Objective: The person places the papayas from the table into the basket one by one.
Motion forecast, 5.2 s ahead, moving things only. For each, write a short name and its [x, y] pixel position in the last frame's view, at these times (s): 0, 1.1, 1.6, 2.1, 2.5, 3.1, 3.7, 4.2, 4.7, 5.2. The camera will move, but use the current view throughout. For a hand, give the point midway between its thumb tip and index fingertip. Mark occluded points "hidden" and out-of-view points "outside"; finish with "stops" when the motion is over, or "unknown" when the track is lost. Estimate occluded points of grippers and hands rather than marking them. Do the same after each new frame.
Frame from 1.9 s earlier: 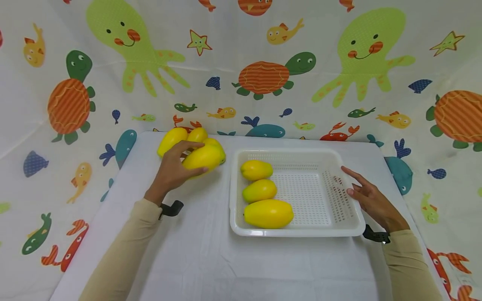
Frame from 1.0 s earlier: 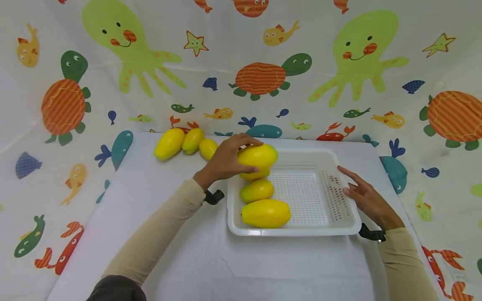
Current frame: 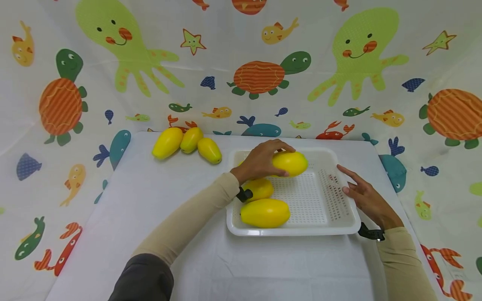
large yellow papaya: [288, 164] [299, 171] [295, 173] [294, 174] stops
left hand: [289, 163] [300, 170] [297, 173] [296, 174] [295, 171] [279, 153] [237, 130] [201, 123] [176, 124] [168, 133]

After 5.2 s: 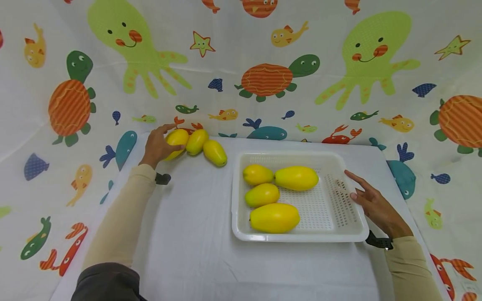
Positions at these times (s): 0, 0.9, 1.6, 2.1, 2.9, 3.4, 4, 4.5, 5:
large yellow papaya: [175, 144] [173, 144] [184, 131] [209, 127] [269, 158] [289, 171] [305, 184] [309, 188] [310, 197]
left hand: [174, 135] [170, 138] [181, 126] [208, 124] [269, 157] [289, 170] [305, 186] [309, 189] [311, 198]

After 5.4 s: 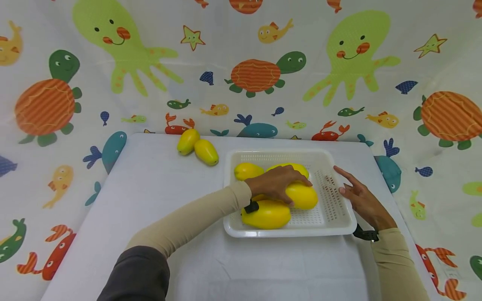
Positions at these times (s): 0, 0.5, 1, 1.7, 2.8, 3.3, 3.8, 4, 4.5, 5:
large yellow papaya: [299, 196] [302, 201] [302, 200] [308, 200] stops
left hand: [299, 196] [295, 195] [296, 195] [274, 170] [200, 130] [187, 132] [186, 133] [186, 134] [180, 133] [179, 130]

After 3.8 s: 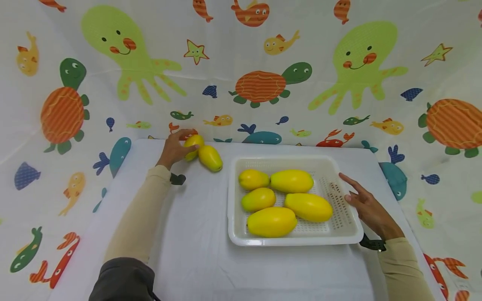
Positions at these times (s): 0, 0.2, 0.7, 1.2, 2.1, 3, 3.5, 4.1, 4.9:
yellow-green papaya: [194, 147] [194, 147] [188, 146] [185, 143] [249, 180] [305, 212] [321, 220] stops
left hand: [191, 138] [190, 139] [184, 138] [184, 136] [250, 177] [309, 214] [325, 223] stops

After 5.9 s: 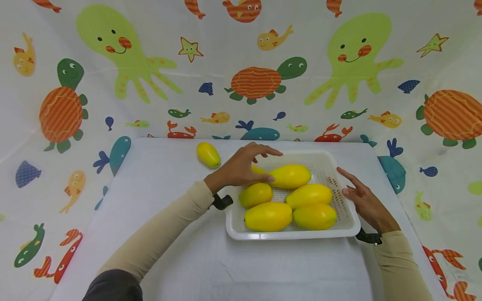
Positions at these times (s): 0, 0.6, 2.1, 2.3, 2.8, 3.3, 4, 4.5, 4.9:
green-tipped yellow papaya: [209, 155] [209, 155] [209, 159] [206, 155] [215, 147] [241, 153] [270, 167] [282, 183] [282, 189]
left hand: [274, 168] [232, 144] [206, 157] [204, 154] [212, 146] [239, 152] [269, 167] [282, 182] [283, 189]

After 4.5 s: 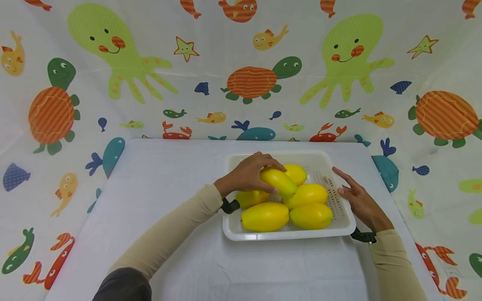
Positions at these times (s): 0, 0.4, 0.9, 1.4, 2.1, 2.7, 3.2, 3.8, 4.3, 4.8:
large yellow papaya: [288, 175] [288, 175] [288, 175] [288, 175] [288, 175] [288, 175] [277, 176] [265, 176] [255, 177] [254, 178]
large yellow papaya: [306, 196] [306, 196] [306, 196] [306, 196] [306, 196] [306, 196] [298, 196] [284, 197] [274, 197] [272, 197]
yellow-green papaya: [311, 216] [311, 216] [311, 216] [311, 216] [311, 216] [311, 216] [301, 217] [284, 218] [272, 219] [271, 219]
green-tipped yellow papaya: [279, 182] [279, 189] [281, 190] [279, 189] [279, 189] [279, 189] [269, 189] [254, 190] [243, 190] [242, 190]
white plastic basket: [288, 196] [288, 196] [288, 196] [288, 196] [288, 196] [287, 195] [276, 196] [259, 196] [247, 197] [246, 197]
left hand: [278, 182] [280, 189] [283, 190] [271, 180] [235, 176] [232, 185] [220, 184] [204, 184] [193, 183] [192, 184]
right hand: [332, 179] [332, 179] [331, 179] [331, 179] [331, 179] [331, 179] [321, 179] [307, 182] [297, 183] [297, 183]

